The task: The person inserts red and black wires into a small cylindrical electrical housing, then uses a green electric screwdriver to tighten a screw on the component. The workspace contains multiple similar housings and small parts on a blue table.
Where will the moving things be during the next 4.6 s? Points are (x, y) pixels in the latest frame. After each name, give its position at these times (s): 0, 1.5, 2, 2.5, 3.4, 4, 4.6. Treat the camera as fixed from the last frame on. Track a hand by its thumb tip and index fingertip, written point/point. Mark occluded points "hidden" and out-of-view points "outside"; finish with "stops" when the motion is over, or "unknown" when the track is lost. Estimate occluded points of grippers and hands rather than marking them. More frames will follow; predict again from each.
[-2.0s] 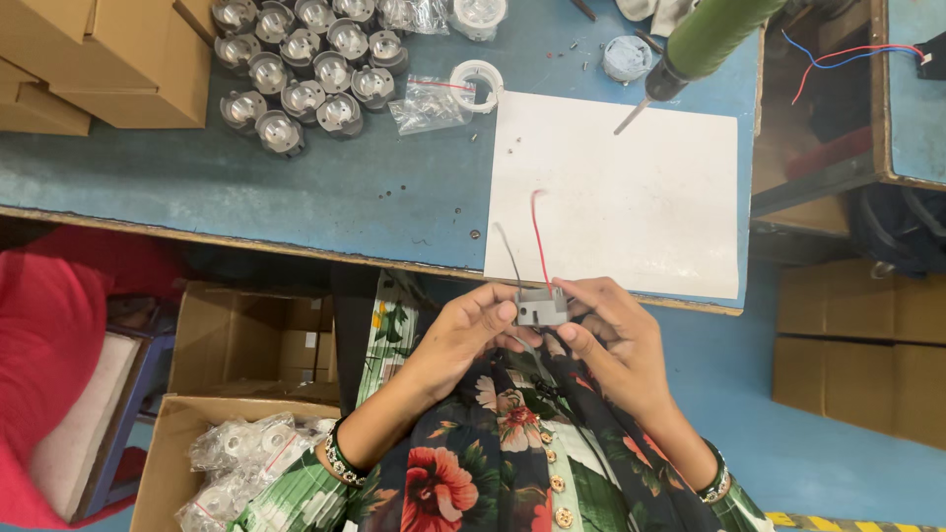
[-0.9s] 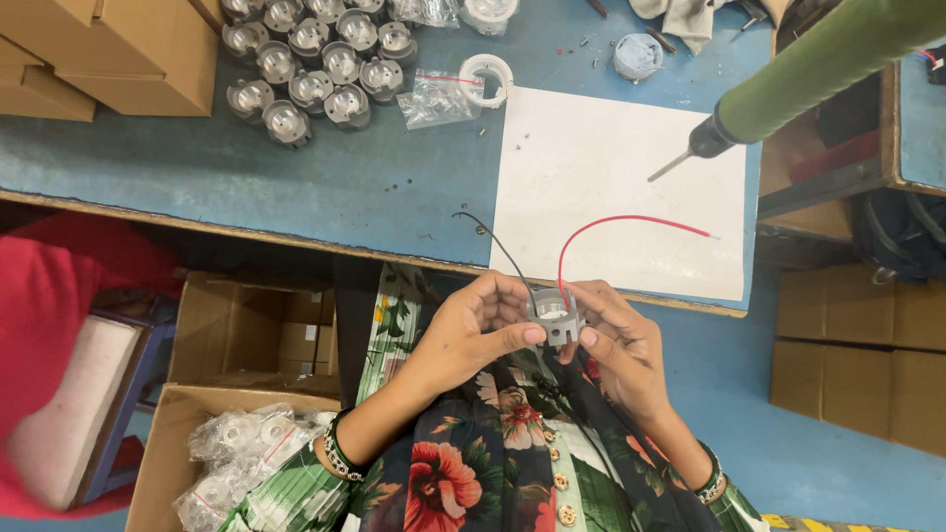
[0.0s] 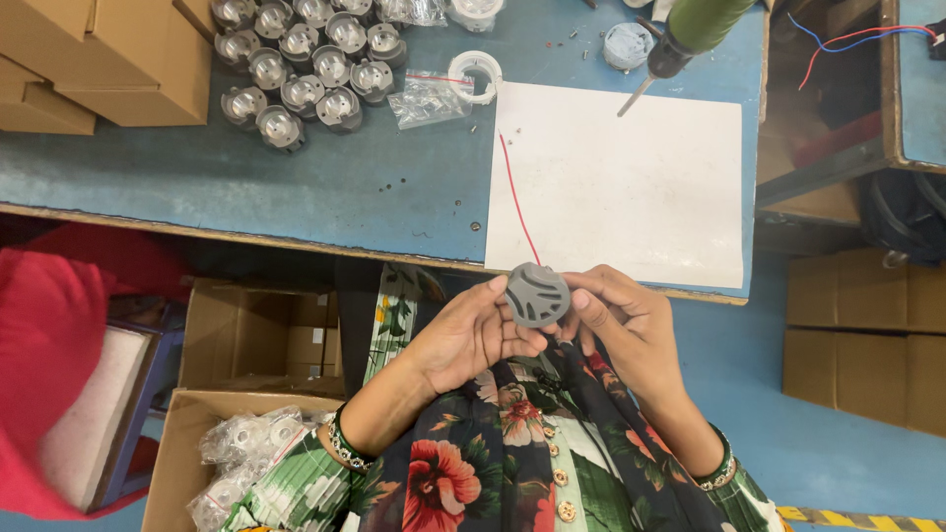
grey cylindrical LED housing with red and black wires: (538, 294) (557, 328) (553, 325) (539, 325) (543, 317) (548, 316) (545, 291)
left hand: (497, 275)/(545, 295) (540, 366)/(565, 312) (539, 363)/(558, 300) (526, 338)/(539, 298) (544, 327)/(544, 305) (548, 328)/(550, 306) (548, 297)/(543, 274)
right hand: (581, 295)/(558, 278) (592, 326)/(573, 293) (549, 357)/(560, 281) (549, 355)/(542, 292) (546, 353)/(541, 288) (559, 349)/(549, 289) (567, 318)/(563, 270)

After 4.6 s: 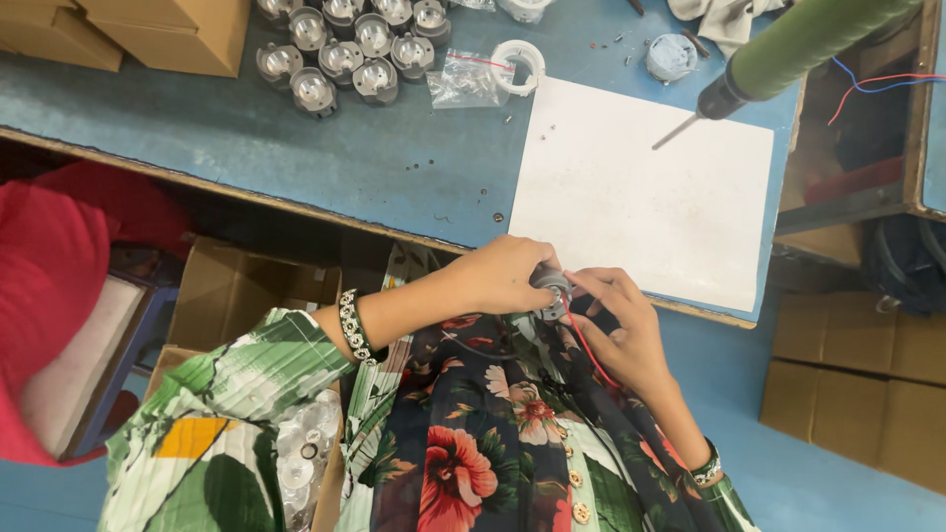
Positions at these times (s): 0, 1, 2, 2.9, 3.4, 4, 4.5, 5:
grey cylindrical LED housing with red and black wires: (551, 293) (548, 278) (554, 280) (559, 270) (563, 273) (561, 269) (562, 274) (556, 277)
left hand: (553, 299)/(551, 275) (545, 283)/(541, 264) (551, 281)/(550, 267) (564, 273)/(558, 257) (568, 278)/(564, 258) (568, 272)/(564, 247) (569, 277)/(564, 258) (563, 275)/(564, 265)
right hand: (569, 322)/(572, 274) (600, 290)/(596, 279) (615, 265)/(591, 260) (596, 269)/(587, 253) (582, 256)/(587, 250) (583, 248)/(576, 244) (583, 252)/(582, 246) (562, 261)/(560, 252)

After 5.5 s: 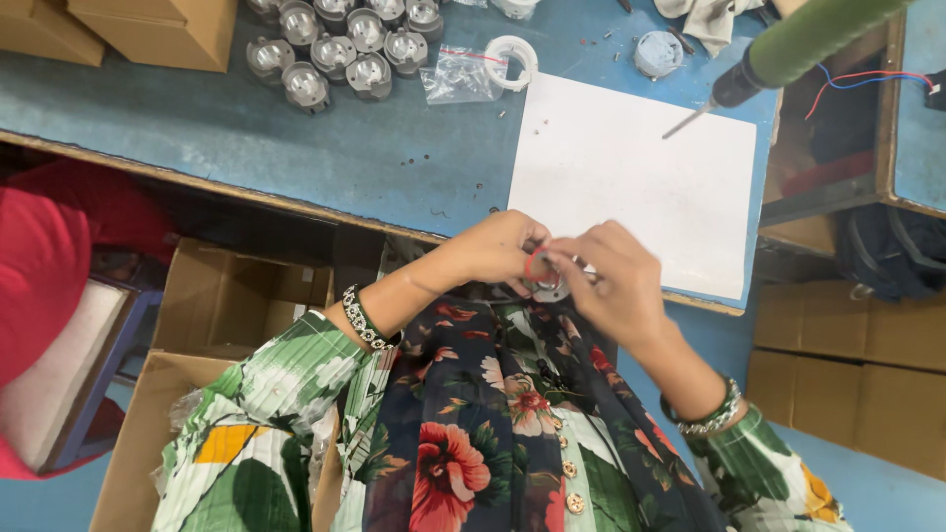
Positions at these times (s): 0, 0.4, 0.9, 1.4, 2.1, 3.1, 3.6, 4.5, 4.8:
grey cylindrical LED housing with red and black wires: (547, 275) (542, 269) (536, 272) (540, 262) (527, 249) (533, 273) (533, 284) (516, 304) (519, 305)
left hand: (554, 275)/(552, 268) (552, 267)/(555, 265) (544, 268)/(553, 263) (537, 259)/(548, 252) (524, 246)/(535, 232) (530, 274)/(539, 258) (534, 287)/(543, 270) (518, 306)/(525, 290) (521, 308)/(527, 290)
right hand: (554, 251)/(552, 242) (556, 257)/(548, 247) (544, 279)/(538, 266) (559, 292)/(558, 296) (553, 318)/(552, 322) (549, 303)/(546, 304) (546, 318)/(541, 320) (503, 346)/(505, 351) (509, 338)/(511, 342)

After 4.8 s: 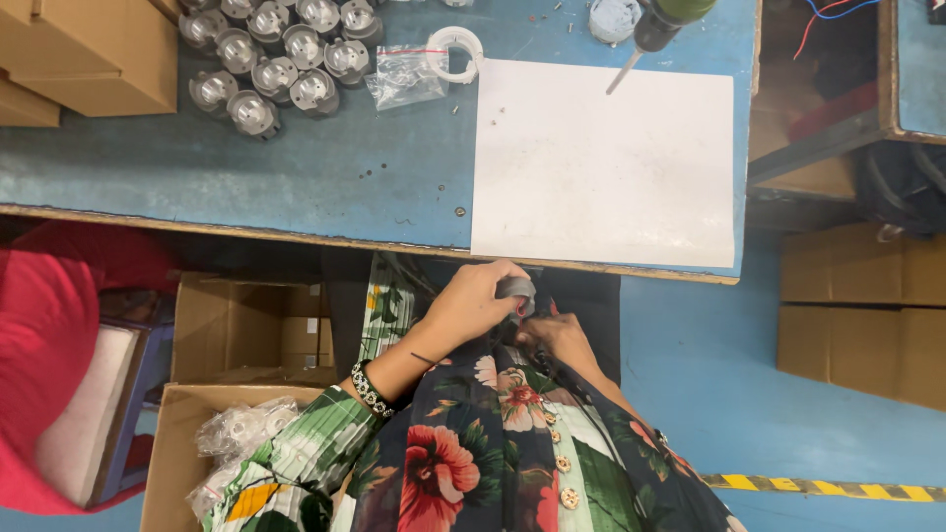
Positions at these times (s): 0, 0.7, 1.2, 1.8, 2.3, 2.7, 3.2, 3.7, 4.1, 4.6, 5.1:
grey cylindrical LED housing with red and black wires: (516, 296) (513, 290) (532, 295) (563, 272) (556, 301) (559, 312) (552, 317) (550, 317) (550, 317) (549, 309) (547, 309)
left hand: (519, 299)/(523, 279) (513, 299)/(516, 279) (533, 296)/(546, 277) (533, 291)/(544, 255) (523, 309)/(531, 285) (518, 315)/(514, 307) (511, 308)/(514, 302) (507, 308)/(513, 301) (510, 309)/(514, 303) (511, 307)/(513, 299) (513, 292)/(515, 287)
right hand: (513, 329)/(516, 332) (499, 307)/(511, 305) (574, 331)/(577, 245) (536, 295)/(584, 254) (554, 306)/(545, 273) (556, 307)/(543, 292) (558, 311)/(544, 296) (558, 310)/(535, 295) (555, 313)/(542, 300) (547, 299)/(540, 288) (547, 295)/(537, 284)

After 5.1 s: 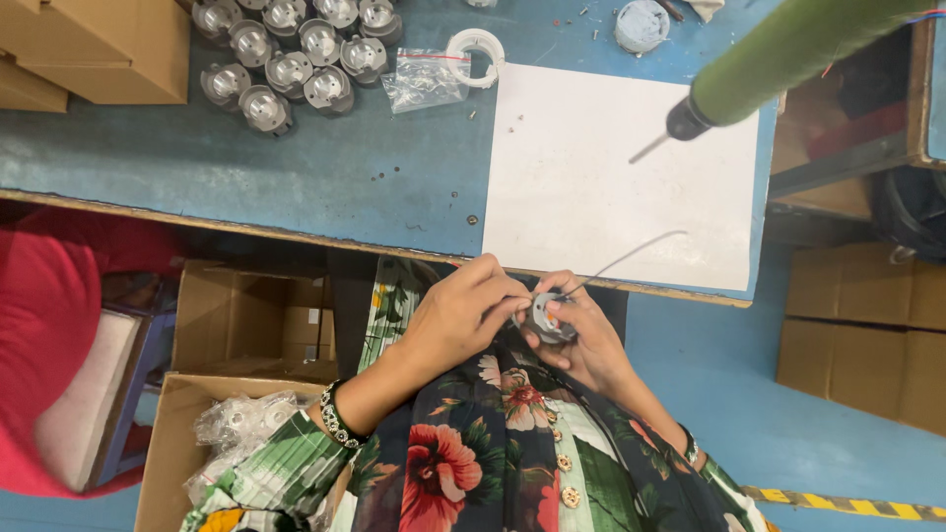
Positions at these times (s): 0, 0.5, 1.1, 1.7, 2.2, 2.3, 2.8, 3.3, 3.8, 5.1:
left hand: (521, 301)/(523, 296) (520, 321)/(525, 313) (525, 309)/(532, 301) (519, 302)/(523, 298) (506, 303)/(511, 298) (511, 302)/(513, 299) (519, 308)/(516, 304) (518, 310)/(511, 307) (507, 308)/(504, 306) (506, 299)/(500, 291)
right hand: (554, 303)/(543, 292) (566, 317)/(550, 303) (573, 319)/(550, 305) (568, 306)/(551, 295) (577, 326)/(546, 300) (563, 338)/(538, 302) (550, 321)/(540, 307) stops

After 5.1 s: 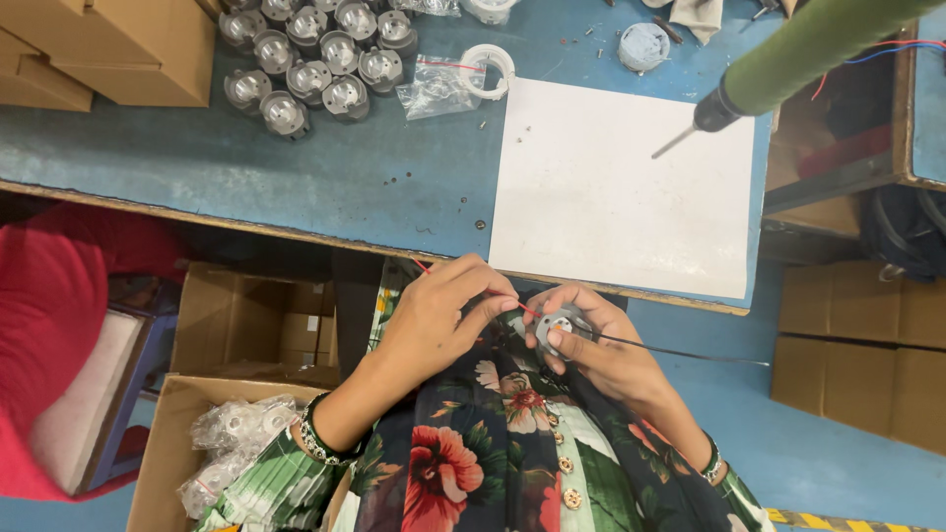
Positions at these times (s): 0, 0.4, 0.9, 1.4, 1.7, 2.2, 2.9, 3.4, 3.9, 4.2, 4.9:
grey cylindrical LED housing with red and black wires: (562, 332) (553, 324) (552, 328) (537, 312) (553, 311) (554, 315) (560, 323) (565, 321) (569, 322) (568, 312) (580, 303)
left hand: (510, 303)/(504, 295) (500, 296)/(497, 290) (499, 295)/(496, 289) (476, 298)/(474, 292) (479, 325)/(486, 303) (481, 328)/(483, 285) (504, 342)/(512, 308) (535, 395)/(545, 341) (513, 340)/(521, 297) (508, 311)/(547, 344) (504, 356)/(507, 352)
right hand: (552, 331)/(546, 316) (549, 328)/(538, 304) (544, 330)/(538, 309) (558, 324)/(538, 278) (585, 316)/(558, 279) (584, 332)/(557, 282) (614, 308)/(543, 297) (622, 320)/(555, 287) (624, 300)/(551, 293) (612, 309)/(563, 284) (632, 280)/(572, 272)

